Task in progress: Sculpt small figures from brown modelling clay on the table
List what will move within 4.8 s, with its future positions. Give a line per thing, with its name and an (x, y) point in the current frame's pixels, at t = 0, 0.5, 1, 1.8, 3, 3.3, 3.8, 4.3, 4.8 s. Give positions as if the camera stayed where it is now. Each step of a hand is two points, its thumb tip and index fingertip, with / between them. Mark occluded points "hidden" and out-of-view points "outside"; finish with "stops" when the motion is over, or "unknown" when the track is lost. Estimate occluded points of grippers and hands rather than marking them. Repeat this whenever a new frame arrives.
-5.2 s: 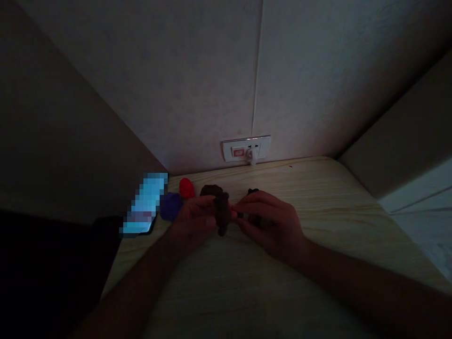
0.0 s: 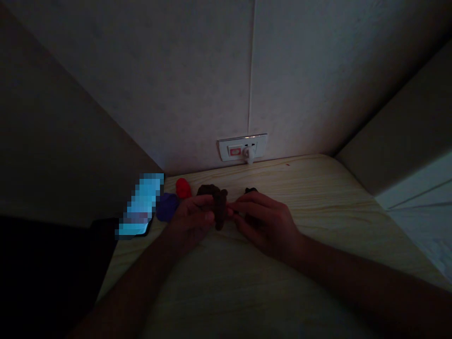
brown clay figure: (220, 209) (219, 209) (219, 209) (220, 209) (217, 207) (218, 206) (217, 207) (212, 198) (214, 194)
small brown clay piece: (235, 211) (233, 207) (233, 207) (233, 208) (232, 207) (232, 207) (233, 207) (237, 202) (240, 200)
left hand: (217, 216)/(223, 201) (216, 216)/(224, 201) (217, 216)/(224, 202) (216, 215)/(223, 202) (214, 213)/(221, 200) (216, 212)/(221, 200) (214, 212)/(219, 200) (210, 206)/(217, 194) (215, 203)/(217, 190)
right hand: (234, 217)/(227, 213) (235, 213)/(225, 206) (236, 214)/(228, 206) (233, 214)/(228, 210) (235, 213)/(235, 213) (237, 212)/(236, 215) (232, 216)/(229, 207) (236, 210)/(235, 197) (243, 205)/(234, 197)

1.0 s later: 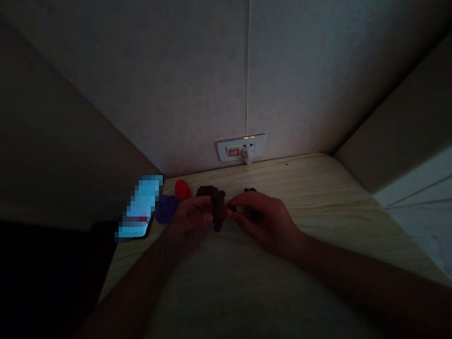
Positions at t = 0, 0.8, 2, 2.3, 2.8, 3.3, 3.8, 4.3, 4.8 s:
brown clay figure: (218, 210) (219, 210) (216, 208) (216, 207) (216, 208) (211, 200) (213, 195) (209, 195) (209, 196)
small brown clay piece: (232, 208) (232, 209) (231, 208) (231, 208) (232, 208) (236, 203) (239, 200) (242, 203) (233, 208)
left hand: (216, 218)/(223, 203) (215, 217)/(222, 203) (213, 214)/(220, 201) (215, 213)/(220, 201) (213, 213)/(218, 201) (209, 207)/(216, 195) (214, 204)/(216, 191) (216, 205)/(209, 192) (212, 204)/(209, 194)
right hand: (235, 214)/(227, 207) (232, 215)/(227, 211) (234, 213)/(234, 214) (236, 213)/(235, 216) (231, 217)/(228, 208) (236, 210)/(234, 198) (242, 206)/(233, 198) (238, 210)/(237, 199) (235, 211)/(235, 210)

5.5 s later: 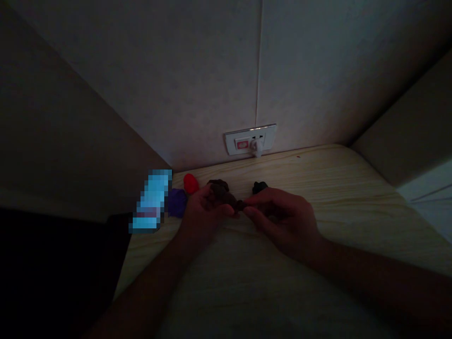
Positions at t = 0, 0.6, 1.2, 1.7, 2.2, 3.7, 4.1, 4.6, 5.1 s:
right hand: (246, 211)/(246, 207) (245, 211)/(244, 208) (247, 212)/(246, 207) (245, 213)/(245, 207) (243, 218)/(245, 200) (239, 217)/(246, 227) (238, 216)/(246, 226) (239, 213)/(247, 226) (240, 212)/(245, 227)

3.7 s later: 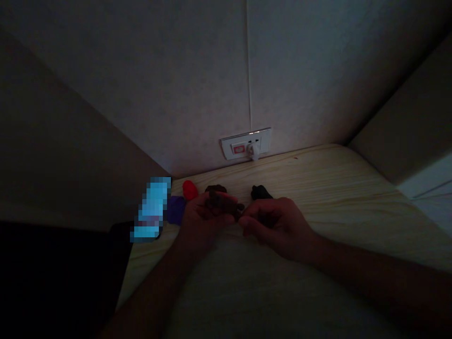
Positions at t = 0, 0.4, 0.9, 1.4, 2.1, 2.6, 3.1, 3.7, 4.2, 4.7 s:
brown clay figure: (226, 204) (225, 204) (225, 204) (224, 204) (226, 205) (224, 201) (220, 194) (225, 203) (225, 203) (217, 193)
left hand: (237, 218)/(229, 200) (237, 217)/(228, 200) (236, 217)/(227, 198) (237, 218)/(229, 200) (239, 220)/(230, 202) (235, 214)/(227, 198) (227, 207)/(223, 192) (231, 213)/(229, 197) (238, 218)/(227, 200) (226, 204)/(224, 192)
right hand: (237, 224)/(246, 233) (237, 222)/(245, 232) (237, 220)/(246, 232) (238, 218)/(244, 233) (237, 221)/(248, 236) (237, 221)/(245, 231) (240, 216)/(245, 227) (234, 231)/(244, 231) (237, 224)/(245, 219) (240, 223)/(244, 214)

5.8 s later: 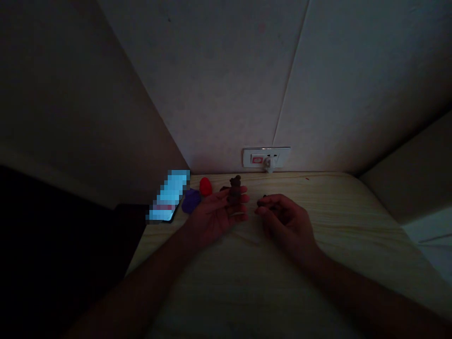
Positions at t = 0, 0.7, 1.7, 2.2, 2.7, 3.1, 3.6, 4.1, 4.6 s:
brown clay figure: (235, 194) (229, 219) (231, 235) stops
small brown clay piece: (259, 203) (256, 202) (249, 213) (248, 217) (248, 229) (246, 228) (226, 212) (214, 195) (216, 196)
left hand: (234, 200)/(244, 189) (228, 224)/(225, 217) (241, 212)/(240, 203) (248, 218)/(250, 211) (250, 225)/(246, 222) (246, 224)/(246, 220) (230, 211)/(226, 208) (217, 196)/(216, 189) (220, 196)/(223, 188)
right hand: (257, 208)/(259, 205) (256, 206)/(253, 200) (246, 221)/(246, 213) (249, 222)/(243, 216) (247, 234)/(250, 234) (249, 238)/(248, 232) (257, 225)/(254, 227) (234, 187)/(231, 189) (234, 200)/(232, 193)

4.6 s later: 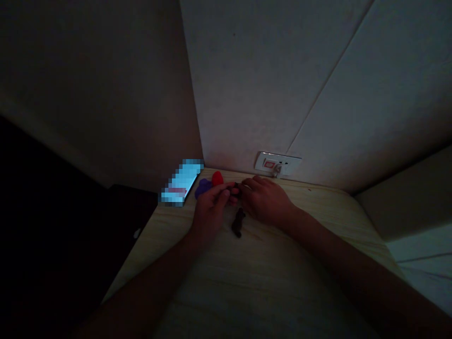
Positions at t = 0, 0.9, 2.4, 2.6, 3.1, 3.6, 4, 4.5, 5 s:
small brown clay piece: (229, 189) hidden hidden (283, 233) (285, 237) (288, 243) (290, 242) (289, 244) (291, 248)
left hand: (234, 190)/(236, 183) (254, 213)/(254, 212) (288, 226)/(289, 224) (286, 234)/(286, 234) (287, 239)/(289, 241) (287, 244)/(294, 250) (291, 248)/(288, 239) (293, 249)/(292, 240) (296, 252)/(283, 239)
right hand: (243, 196)/(240, 190) (249, 224)/(247, 215) (281, 233)/(276, 220) (282, 239)/(278, 229) (289, 241)/(284, 230) (291, 246)/(287, 237) (295, 244)/(288, 236) (291, 249)/(293, 240) (294, 251)/(292, 247)

